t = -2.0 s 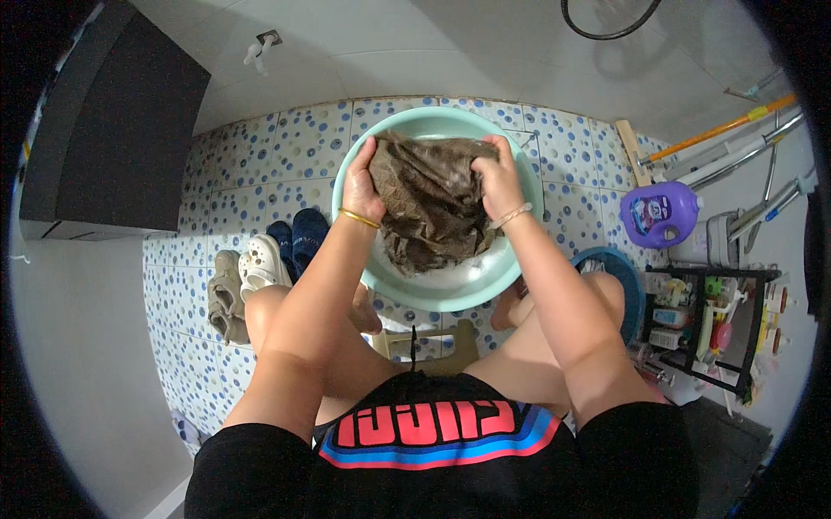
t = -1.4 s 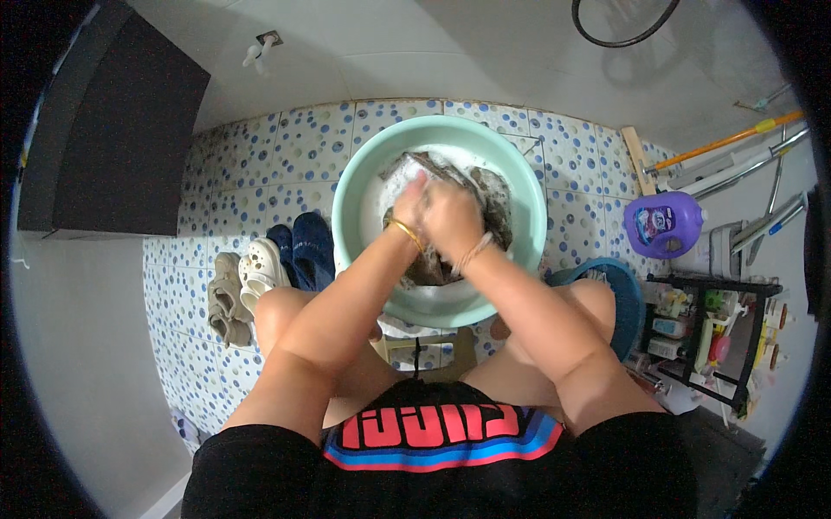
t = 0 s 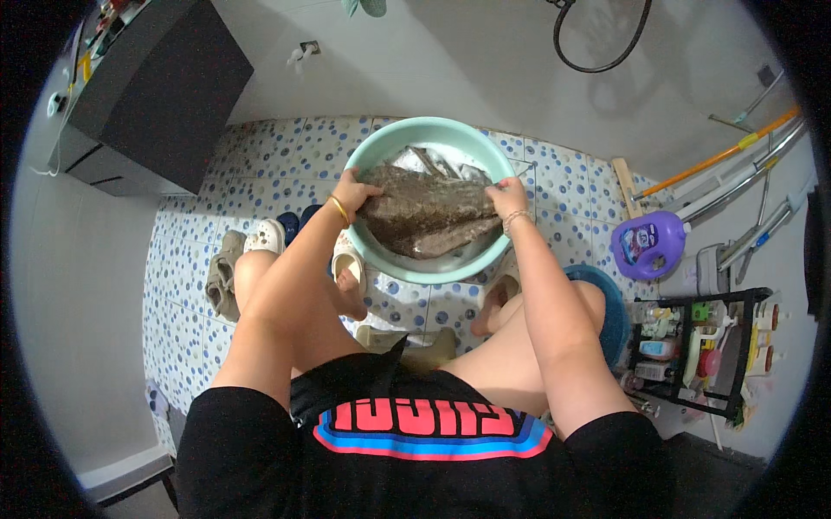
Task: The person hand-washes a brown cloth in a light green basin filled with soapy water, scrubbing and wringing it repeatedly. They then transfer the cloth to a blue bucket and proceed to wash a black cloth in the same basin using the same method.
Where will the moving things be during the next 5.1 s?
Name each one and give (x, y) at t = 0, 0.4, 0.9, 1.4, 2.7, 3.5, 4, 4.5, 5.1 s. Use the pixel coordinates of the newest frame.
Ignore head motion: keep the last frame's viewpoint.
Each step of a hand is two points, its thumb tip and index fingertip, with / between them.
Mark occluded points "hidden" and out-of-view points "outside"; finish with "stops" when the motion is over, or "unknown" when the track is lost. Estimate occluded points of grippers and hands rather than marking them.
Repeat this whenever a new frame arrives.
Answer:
brown cloth: (428, 209) (428, 217) (443, 198) (430, 216) (438, 208) (449, 188) (443, 190) (430, 184) (430, 202)
left hand: (378, 186)/(367, 162) (379, 215)/(368, 198) (389, 139)/(418, 148) (404, 196)/(398, 184) (437, 156)/(449, 168) (428, 137)/(436, 157) (421, 157)/(434, 184) (392, 130)/(376, 116) (388, 177)/(383, 170)
right hand: (484, 183)/(498, 179) (471, 215)/(489, 207) (509, 157)/(495, 166) (456, 186)/(476, 171) (452, 139)/(454, 154) (422, 150)/(427, 164) (497, 128)/(467, 137) (496, 154)/(488, 150) (477, 209)/(487, 182)

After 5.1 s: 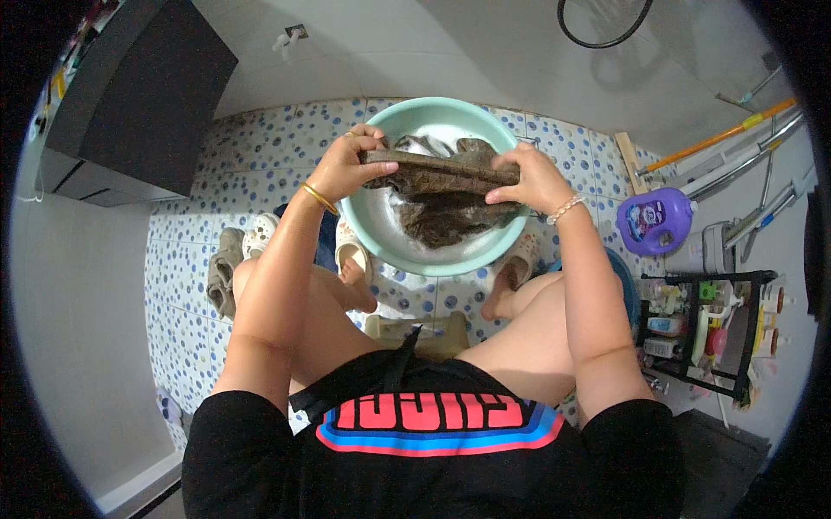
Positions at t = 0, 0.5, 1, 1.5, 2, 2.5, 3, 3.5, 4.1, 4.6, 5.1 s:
brown cloth: (443, 191) (453, 184) (443, 192) (439, 208) (435, 198) (445, 192) (442, 211) (445, 195) (433, 219) (437, 211) (434, 207)
left hand: (397, 166)/(390, 158) (410, 150)/(418, 150) (432, 144)/(436, 162) (418, 192)/(415, 162) (414, 128)/(414, 137) (422, 128)/(436, 138) (443, 122)/(461, 144) (438, 172)/(422, 147) (430, 216)/(420, 200) (426, 161)/(403, 134) (435, 192)/(452, 181)
right hand: (493, 196)/(501, 166) (395, 163)/(406, 163) (447, 128)/(447, 153) (445, 193)/(443, 174) (419, 142)/(435, 142) (412, 149)/(418, 157) (444, 132)/(455, 149) (463, 174)/(486, 147) (432, 218)/(447, 182) (466, 167)/(479, 153) (418, 181)/(422, 170)

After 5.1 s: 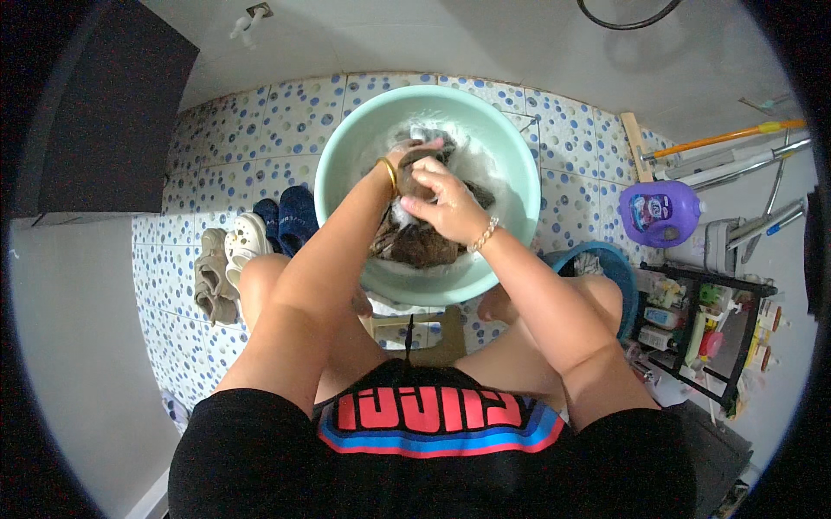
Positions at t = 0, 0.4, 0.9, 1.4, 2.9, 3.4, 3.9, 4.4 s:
brown cloth: (422, 221) (420, 216) (430, 223) (427, 208) (428, 229) (462, 217) (454, 222) (454, 209)
left hand: (422, 196)/(442, 181) (419, 151)/(421, 145) (463, 208)/(452, 182) (418, 153)/(430, 144) (401, 121)/(386, 132) (435, 197)/(432, 193) (432, 191)/(434, 189) (394, 129)/(425, 139)
right hand: (402, 204)/(407, 187) (445, 211)/(453, 209) (492, 161)/(482, 150) (443, 189)/(451, 179) (429, 180)/(426, 148) (498, 142)/(483, 130) (575, 216)/(538, 218) (532, 155)/(529, 169)

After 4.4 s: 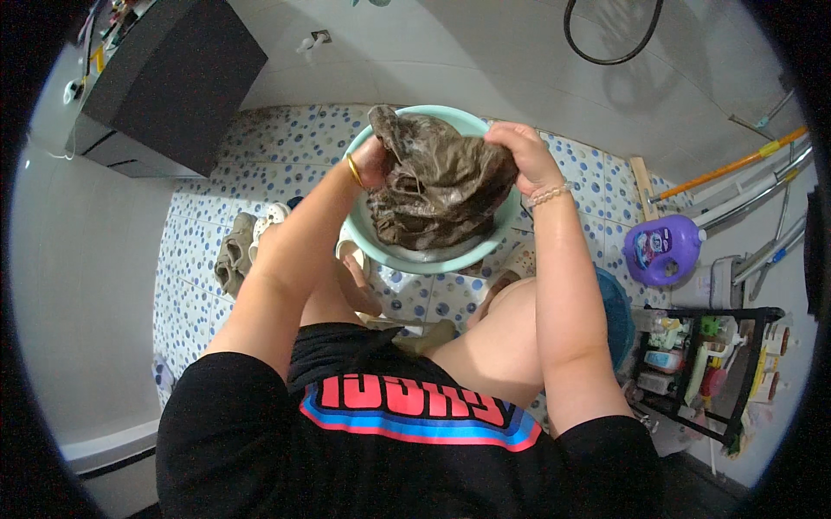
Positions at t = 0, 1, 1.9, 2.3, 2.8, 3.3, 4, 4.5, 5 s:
brown cloth: (438, 182) (408, 194) (423, 204) (431, 207) (426, 178) (431, 227) (413, 205) (431, 198) (425, 189)
left hand: (404, 123)/(428, 138) (374, 139)/(394, 144) (387, 223)/(379, 170) (402, 217)/(396, 187) (393, 122)/(405, 127) (423, 186)/(424, 175) (430, 142)/(436, 153) (433, 125)/(451, 140) (406, 151)/(408, 133)
right hand: (489, 131)/(488, 142) (427, 201)/(437, 193) (445, 200)/(471, 166) (479, 221)/(485, 210) (481, 143)/(486, 142) (446, 186)/(445, 179) (407, 139)/(417, 156) (456, 131)/(462, 149) (465, 156)/(464, 141)

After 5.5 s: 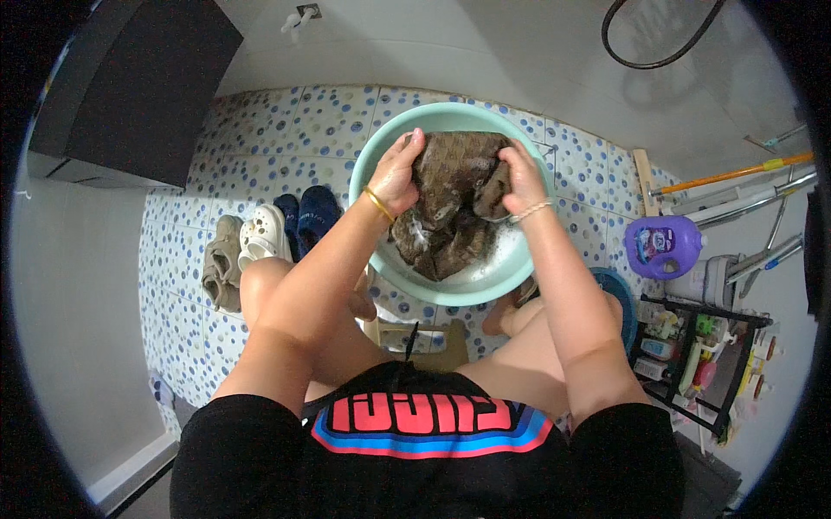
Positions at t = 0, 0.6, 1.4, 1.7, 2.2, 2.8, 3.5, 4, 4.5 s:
brown cloth: (451, 201) (440, 228) (446, 243) (439, 231) (458, 234) (447, 237) (454, 227) (435, 194) (467, 210)
left hand: (420, 129)/(431, 129) (431, 139)/(450, 155) (443, 189)/(433, 184) (448, 159)/(446, 162) (463, 139)/(473, 152) (453, 133)/(469, 157) (453, 128)/(475, 151) (376, 98)/(407, 113) (483, 212)/(472, 168)
right hand: (503, 150)/(498, 137) (430, 157)/(445, 171) (456, 191)/(460, 191) (431, 165)/(437, 158) (477, 138)/(479, 155) (462, 160)/(467, 159) (468, 137)/(476, 152) (482, 176)/(490, 157) (542, 134)/(520, 146)

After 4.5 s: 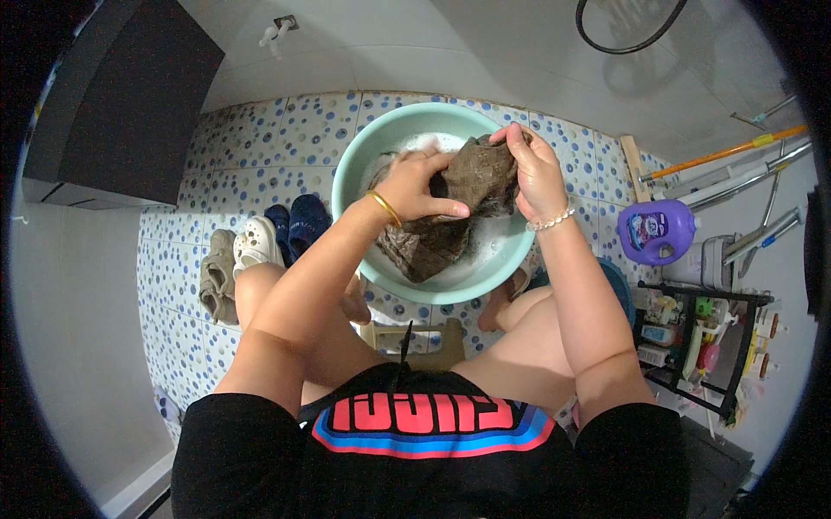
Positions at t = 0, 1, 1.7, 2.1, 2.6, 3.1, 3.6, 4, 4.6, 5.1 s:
brown cloth: (448, 208) (432, 221) (432, 215) (429, 245) (432, 199) (427, 219) (435, 222) (464, 198) (451, 183) (427, 186)
left hand: (465, 209)/(453, 166) (437, 144)/(451, 155) (444, 181)/(440, 134) (434, 201)/(438, 169) (435, 127)/(453, 151) (442, 137)/(459, 139) (460, 118)/(466, 140) (453, 181)/(444, 193) (430, 150)/(426, 161) (398, 132)/(395, 125)
right hand: (517, 126)/(497, 140) (448, 146)/(457, 158) (466, 159)/(485, 145) (455, 190)/(453, 182) (475, 122)/(456, 138) (441, 154)/(451, 162) (447, 189)/(459, 159) (540, 138)/(518, 126) (508, 123)/(513, 115) (465, 169)/(464, 153)

